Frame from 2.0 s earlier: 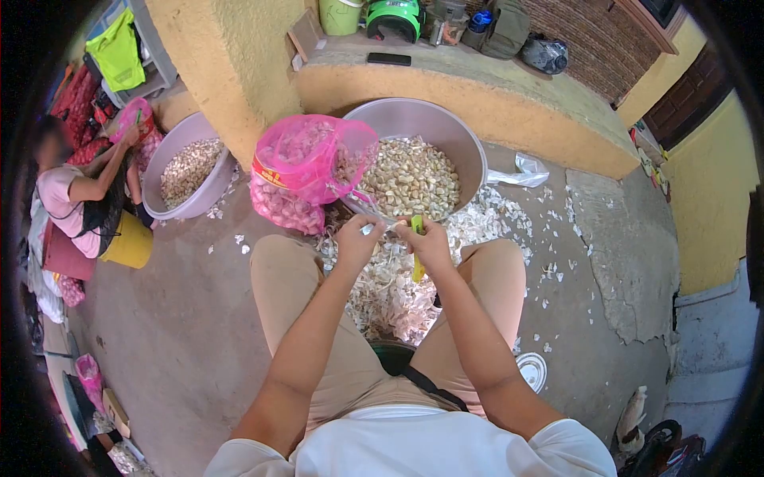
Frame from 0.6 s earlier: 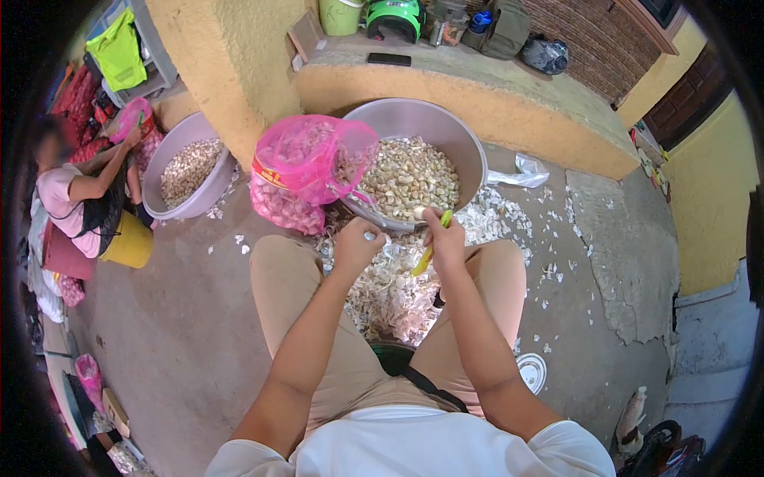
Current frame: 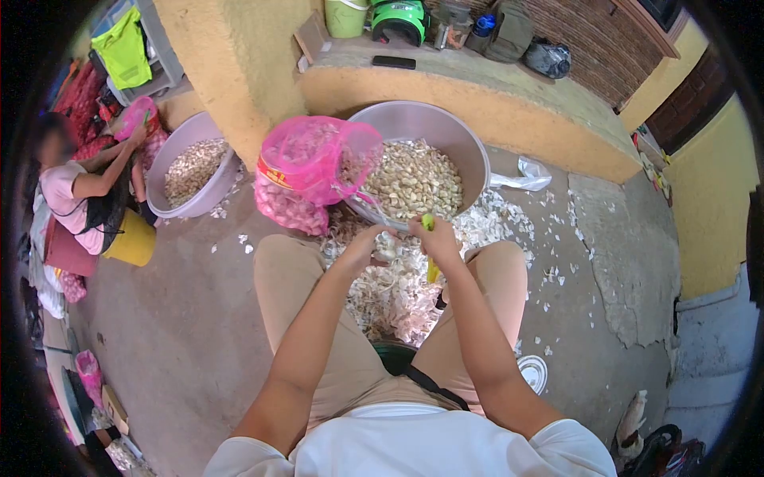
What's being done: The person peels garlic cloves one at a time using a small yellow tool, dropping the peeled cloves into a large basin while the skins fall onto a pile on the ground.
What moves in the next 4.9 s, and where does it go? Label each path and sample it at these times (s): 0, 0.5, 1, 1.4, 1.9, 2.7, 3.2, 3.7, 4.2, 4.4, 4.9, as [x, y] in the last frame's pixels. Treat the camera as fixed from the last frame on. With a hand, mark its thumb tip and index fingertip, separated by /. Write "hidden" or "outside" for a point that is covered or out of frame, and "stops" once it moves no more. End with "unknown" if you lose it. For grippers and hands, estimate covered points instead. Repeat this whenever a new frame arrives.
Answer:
yellow utility knife: [431, 248] [414, 256] [418, 259] [417, 263] [425, 266] [416, 252] [406, 237] [404, 237] [423, 248] [410, 250] [405, 251]
cluster of garlic cloves: hidden [385, 242] [389, 230] [393, 235] [392, 240] [390, 231] stops
left hand: [381, 226]/[395, 233] [390, 223]/[390, 226] [394, 226]/[391, 221] [406, 249]/[402, 221] [406, 253]/[407, 230] [381, 214]/[401, 226] [377, 210]/[391, 225] [378, 212]/[392, 224] [378, 211]/[385, 216] [388, 221]/[387, 217] [378, 217]/[385, 222]
right hand: [411, 224]/[414, 224] [389, 242]/[401, 227] [400, 231]/[402, 234] [407, 226]/[405, 236] [404, 235]/[409, 242] [408, 232]/[407, 231] [405, 240]/[411, 237] [403, 243]/[407, 238] [402, 232]/[411, 231] [388, 234]/[397, 232] [393, 228]/[396, 229]

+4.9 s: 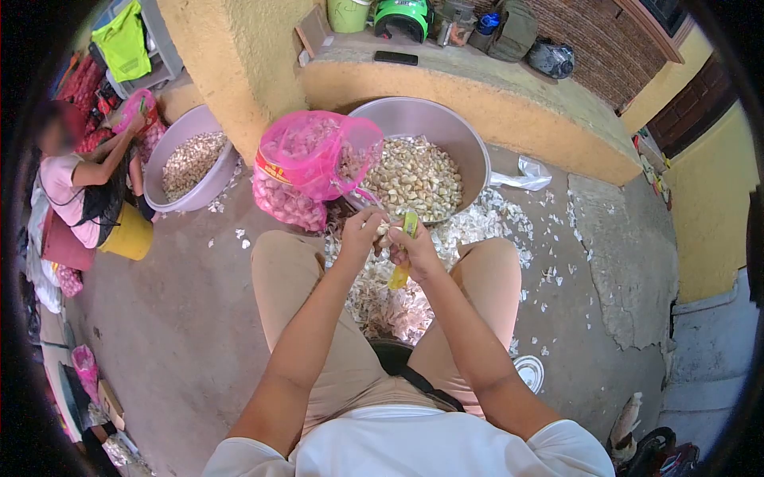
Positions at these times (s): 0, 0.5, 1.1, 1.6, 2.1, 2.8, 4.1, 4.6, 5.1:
yellow utility knife: [405, 250] [406, 251] [408, 250] [413, 246] [421, 249] [426, 243] [409, 226] [416, 234] [406, 225]
cluster of garlic cloves: [386, 229] [389, 225] [392, 226] [397, 226] [397, 230] [398, 231] [390, 214] [392, 218] [392, 220]
left hand: [378, 214]/[386, 220] [383, 219]/[383, 214] [379, 214]/[385, 214] [397, 233]/[393, 230] [393, 230]/[387, 230] [396, 231]/[394, 240] [387, 217]/[390, 219] [393, 227]/[388, 228] [393, 225]/[391, 233]
right hand: [394, 227]/[397, 227] [390, 228]/[394, 230] [405, 230]/[399, 227] [397, 225]/[400, 227] [395, 237]/[407, 230] [407, 227]/[415, 228] [402, 228]/[406, 213] [403, 228]/[410, 215] [411, 222]/[408, 211]

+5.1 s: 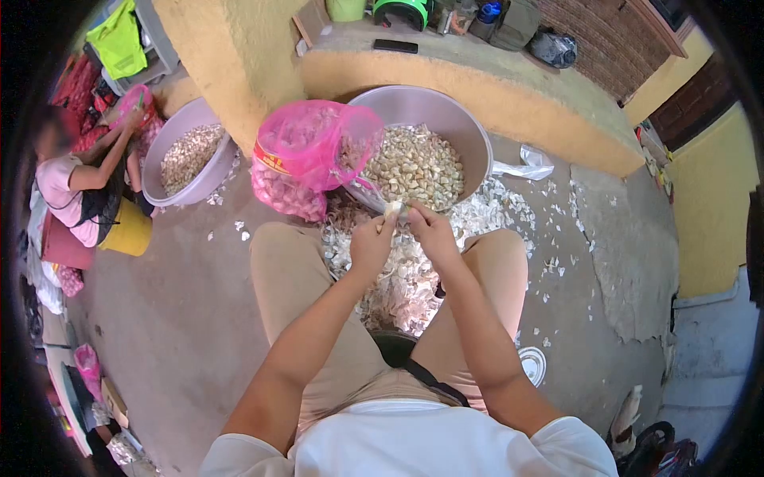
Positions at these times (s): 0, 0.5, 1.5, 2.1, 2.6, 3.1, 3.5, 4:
yellow utility knife: [407, 215] [429, 244] [417, 219] [414, 249] [427, 252] [431, 247] [431, 248] [427, 227]
right hand: [412, 212]/[409, 200] [421, 208]/[406, 209] [413, 222]/[414, 210] [414, 210]/[407, 203] [431, 209]/[414, 213] [439, 204]/[419, 212] [412, 211]/[417, 220] [407, 216]/[420, 223]

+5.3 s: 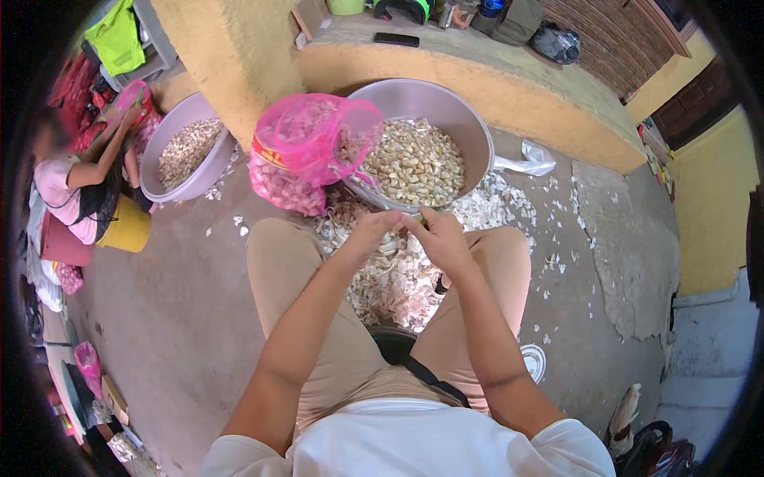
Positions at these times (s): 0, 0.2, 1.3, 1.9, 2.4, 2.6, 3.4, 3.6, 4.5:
yellow utility knife: [424, 222] [421, 220] [419, 228] [425, 221] [420, 221] [431, 216] [418, 229] [423, 226] [428, 237]
cluster of garlic cloves: [398, 218] [397, 217] [370, 213] [401, 217] [400, 221] [401, 224] [392, 228] [394, 228] [382, 205]
left hand: [396, 209]/[407, 221] [393, 205]/[404, 221] [355, 182]/[378, 199] [396, 211]/[405, 220] [406, 229]/[399, 227] [404, 234]/[396, 226] [395, 240]/[389, 223] [396, 240]/[391, 224] [374, 198]/[398, 207]
right hand: [405, 219]/[417, 226] [404, 215]/[419, 223] [403, 230]/[418, 231] [409, 221]/[411, 215] [413, 217]/[419, 212] [417, 211]/[422, 211] [409, 231]/[413, 222] [411, 225]/[415, 221] [409, 221]/[407, 219]

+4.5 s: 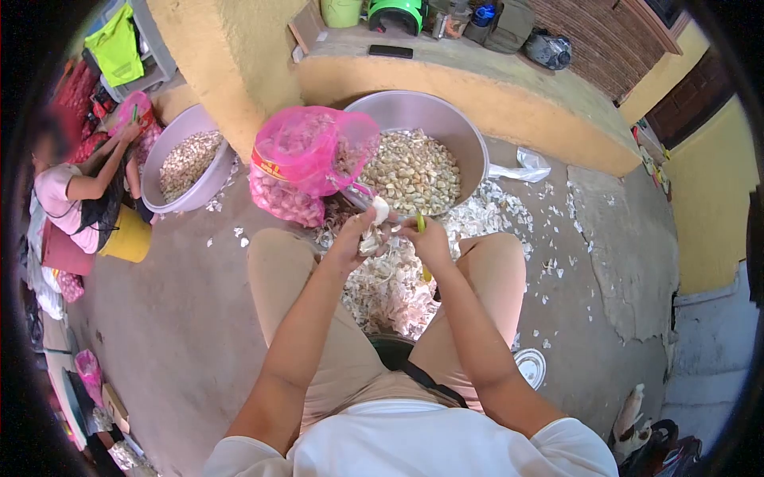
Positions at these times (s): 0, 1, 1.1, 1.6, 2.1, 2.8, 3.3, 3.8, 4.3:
yellow utility knife: [424, 244] [423, 227] [424, 226] [427, 247] [422, 244] [421, 243] [420, 243] [422, 246] [436, 230]
cluster of garlic cloves: [378, 215] [403, 221] [404, 222] [396, 227] [396, 224] [397, 219] [394, 220] [385, 214] [376, 208]
single garlic clove: hidden hidden hidden hidden hidden hidden hidden [413, 219] [405, 187]
left hand: [370, 208]/[394, 216] [398, 229]/[396, 212] [401, 232]/[398, 217] [402, 236]/[401, 216] [397, 229]/[395, 223] [395, 224]/[391, 215] [389, 221]/[387, 217] [381, 210]/[384, 210] [371, 205]/[378, 202]
right hand: [405, 229]/[403, 228] [405, 231]/[406, 209] [405, 234]/[406, 212] [402, 226]/[401, 225] [406, 222]/[401, 226] [401, 219]/[402, 220] [406, 216]/[404, 219] [418, 214]/[412, 214] [425, 197]/[420, 202]

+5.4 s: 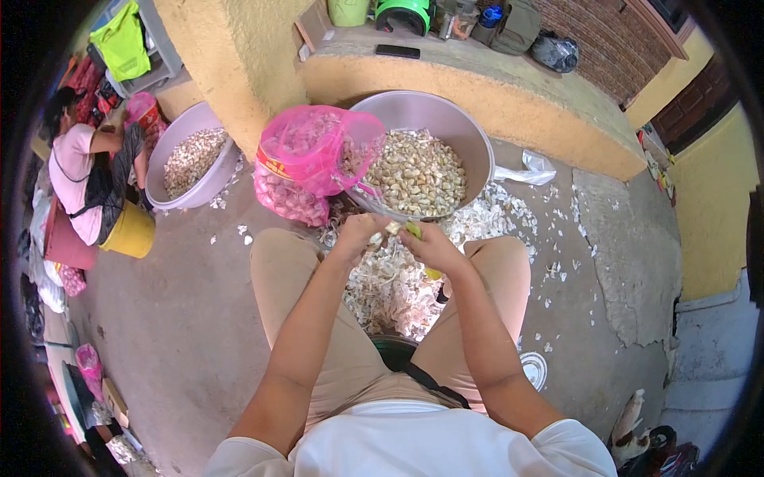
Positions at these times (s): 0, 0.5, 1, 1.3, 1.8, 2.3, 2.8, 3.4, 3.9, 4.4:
yellow utility knife: [420, 244] [416, 231] [425, 246] [425, 245] [423, 243] [422, 247] [423, 248] [438, 236] [414, 248] [418, 239]
cluster of garlic cloves: [392, 228] [399, 220] [402, 225] [401, 227] [388, 215] [392, 227] [397, 224] [371, 235] [388, 234] [393, 222]
left hand: [388, 218]/[388, 226] [398, 222]/[393, 219] [394, 222]/[395, 224] [398, 231]/[396, 229] [378, 211]/[386, 216] [391, 225]/[388, 223] [394, 229]/[390, 222] [379, 215]/[391, 237] [385, 215]/[396, 234] [390, 221]/[385, 227]
right hand: [399, 236]/[400, 240] [404, 230]/[411, 231] [412, 224]/[413, 234] [409, 230]/[409, 240] [414, 252]/[424, 249] [398, 229]/[397, 233] [405, 222]/[404, 227] [437, 204]/[429, 205] [387, 243]/[390, 233] [398, 224]/[401, 222]

